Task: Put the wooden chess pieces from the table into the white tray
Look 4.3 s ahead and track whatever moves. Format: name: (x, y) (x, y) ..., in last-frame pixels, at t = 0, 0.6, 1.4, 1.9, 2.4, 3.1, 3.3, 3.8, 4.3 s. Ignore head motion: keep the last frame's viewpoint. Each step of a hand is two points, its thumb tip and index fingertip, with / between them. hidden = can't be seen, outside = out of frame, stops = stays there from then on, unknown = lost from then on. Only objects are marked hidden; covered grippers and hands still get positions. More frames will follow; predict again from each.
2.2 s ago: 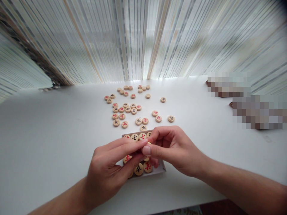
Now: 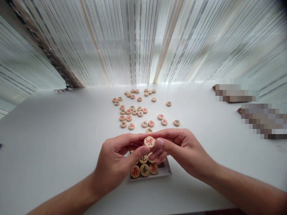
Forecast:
round wooden chess piece with red character: (149, 142) (150, 142) (151, 144) (151, 145) (150, 145) (152, 147) (153, 148) (155, 152) (155, 151)
left hand: (148, 149)/(152, 137) (147, 145)/(154, 136) (147, 149)/(153, 137) (150, 150)/(155, 138) (148, 149)/(155, 136) (151, 151)/(161, 140) (153, 152)/(163, 141) (151, 154)/(163, 146) (152, 154)/(160, 145)
right hand: (152, 145)/(144, 137) (152, 152)/(148, 138) (150, 159)/(153, 148) (151, 152)/(155, 153) (149, 162)/(152, 158) (149, 159)/(157, 154) (149, 159)/(158, 155) (151, 163)/(159, 156) (154, 161)/(159, 156)

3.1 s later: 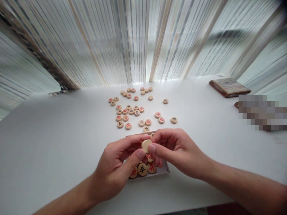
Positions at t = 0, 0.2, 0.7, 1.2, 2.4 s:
round wooden chess piece with red character: (147, 146) (148, 147) (151, 151) (150, 151) (147, 145)
left hand: (147, 150)/(156, 139) (148, 152)/(158, 140) (147, 153)/(158, 145) (148, 153)/(156, 144) (147, 149)/(153, 139)
right hand: (143, 160)/(152, 154) (144, 159)/(154, 154) (145, 164)/(155, 156) (147, 162)/(155, 155) (146, 156)/(148, 146)

